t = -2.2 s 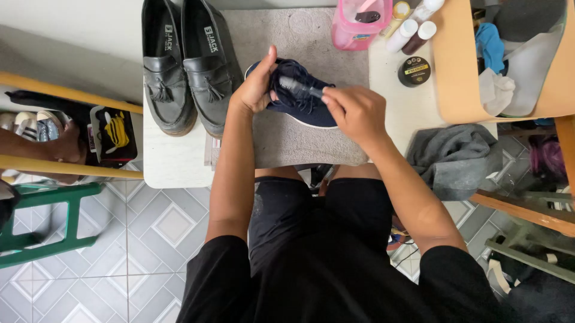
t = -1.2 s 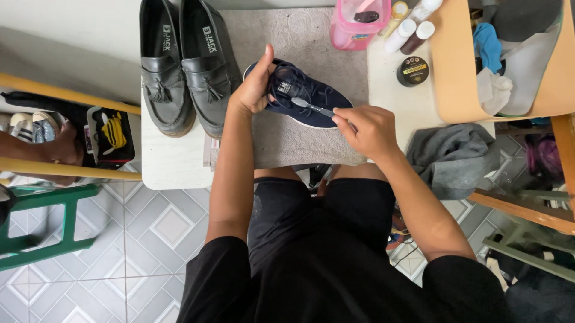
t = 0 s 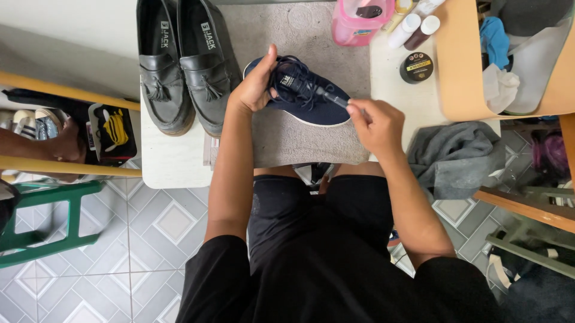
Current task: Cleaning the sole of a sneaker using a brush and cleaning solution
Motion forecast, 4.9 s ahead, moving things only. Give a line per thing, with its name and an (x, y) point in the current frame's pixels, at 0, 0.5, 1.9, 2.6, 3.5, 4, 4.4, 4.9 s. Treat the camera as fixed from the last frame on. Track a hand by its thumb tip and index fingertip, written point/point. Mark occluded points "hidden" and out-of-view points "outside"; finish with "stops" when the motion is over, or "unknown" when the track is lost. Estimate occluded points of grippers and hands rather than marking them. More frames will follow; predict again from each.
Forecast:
translucent toothbrush: (340, 100) (317, 103) hidden (324, 109) (316, 106) (316, 83) (335, 107) hidden
left hand: (272, 46)/(294, 77) (275, 45)/(282, 81) (272, 46)/(290, 80) (271, 44)/(282, 81) (272, 44)/(280, 82) (266, 43)/(283, 84) (271, 46)/(297, 80) (277, 51)/(279, 83)
right hand: (350, 106)/(350, 103) (333, 109)/(332, 106) unknown

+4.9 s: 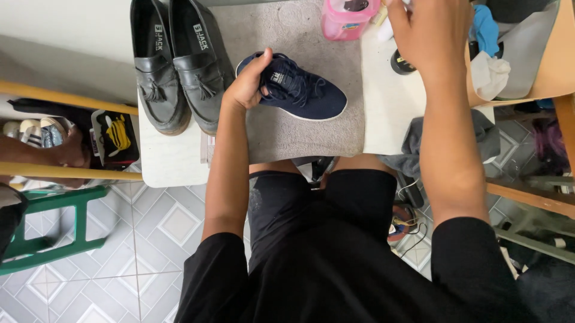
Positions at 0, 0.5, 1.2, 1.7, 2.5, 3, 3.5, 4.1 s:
navy sneaker: (296, 88) (292, 92) (298, 79) (302, 72) (292, 78) (292, 78) (292, 78) (302, 72)
left hand: (268, 48)/(271, 80) (286, 82)/(283, 80) (301, 67)/(298, 73) (297, 86)/(302, 68) (320, 226)/(318, 212) (245, 185)/(241, 174) (272, 199)/(243, 184) (278, 107)/(272, 98)

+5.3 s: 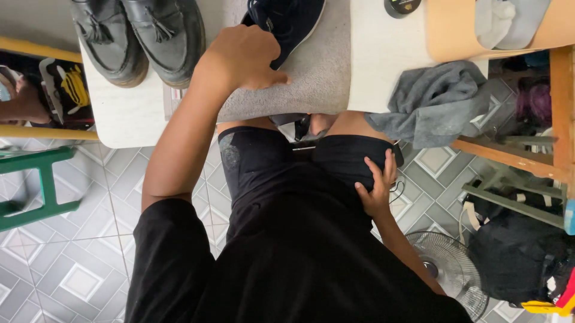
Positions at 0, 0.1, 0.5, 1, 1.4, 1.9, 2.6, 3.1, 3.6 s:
navy sneaker: (284, 22) (285, 20) (285, 26) (289, 22) (284, 25) (276, 34) (277, 35) (277, 34) (267, 18)
left hand: (288, 80)/(252, 73) (289, 79)/(253, 72) (296, 43)/(250, 57) (293, 52)/(277, 57) (242, 64)/(211, 38) (273, 88)/(234, 57) (274, 83)/(239, 56) (277, 81)/(240, 52) (265, 58)/(224, 25)

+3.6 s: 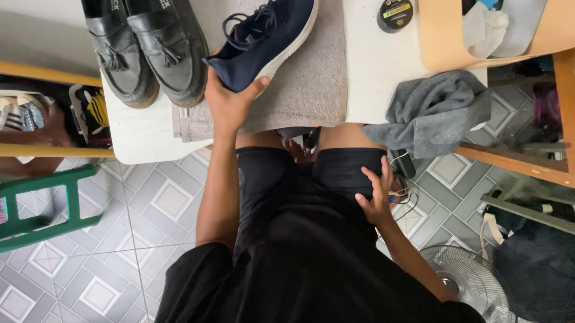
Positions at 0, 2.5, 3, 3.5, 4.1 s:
navy sneaker: (265, 41) (264, 46) (265, 44) (264, 45) (264, 55)
left hand: (264, 77)/(226, 50) (253, 88)/(276, 72) (253, 86)/(276, 72) (243, 81)/(274, 72) (228, 76)/(276, 82)

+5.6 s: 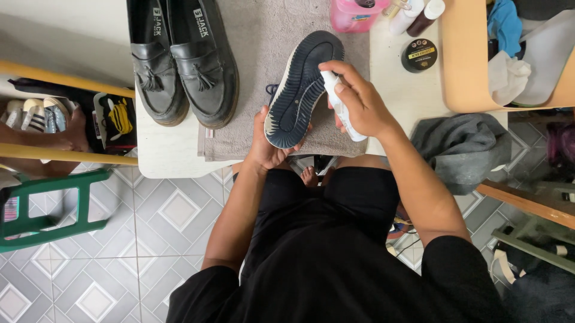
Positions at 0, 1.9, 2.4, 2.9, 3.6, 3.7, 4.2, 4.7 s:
navy sneaker: (301, 90) (287, 80) (287, 81) (291, 81) (289, 82) (290, 83) (306, 90) (309, 92)
black-handled brush with white bristles: (364, 3) (364, 3) outside outside outside outside (401, 1) (350, 77)
left hand: (262, 103)/(301, 119) (253, 113)/(297, 110) (256, 112)/(295, 109) (259, 110)/(296, 108) (257, 111)/(298, 110) (259, 110)/(298, 110) (272, 106)/(308, 110) (274, 100)/(304, 117)

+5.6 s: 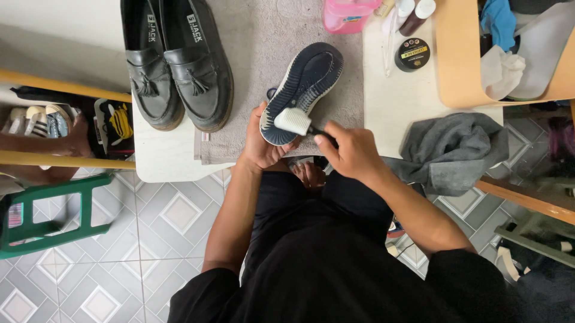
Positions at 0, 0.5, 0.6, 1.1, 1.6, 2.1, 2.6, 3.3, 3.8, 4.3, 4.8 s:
black-handled brush with white bristles: (308, 128) (323, 97) (300, 129) (312, 100) (316, 93) (298, 112) (289, 116) (314, 83) (341, 33) outside (326, 83)
left hand: (262, 101)/(296, 117) (264, 100)/(301, 119) (262, 103)/(294, 120) (262, 100)/(299, 120) (262, 101)/(297, 120) (265, 106)/(299, 118) (265, 105)/(294, 120) (262, 102)/(296, 120) (268, 103)/(300, 107) (266, 102)/(307, 114) (261, 103)/(301, 117)
right hand: (319, 137)/(330, 142) (328, 112)/(339, 113) (310, 139)/(321, 139) (318, 112)/(330, 113) (321, 102)/(335, 110) (308, 116)/(319, 125) (299, 122)/(315, 126) (321, 91)/(336, 102) (350, 44)/(366, 49) outside (336, 89)/(345, 105)

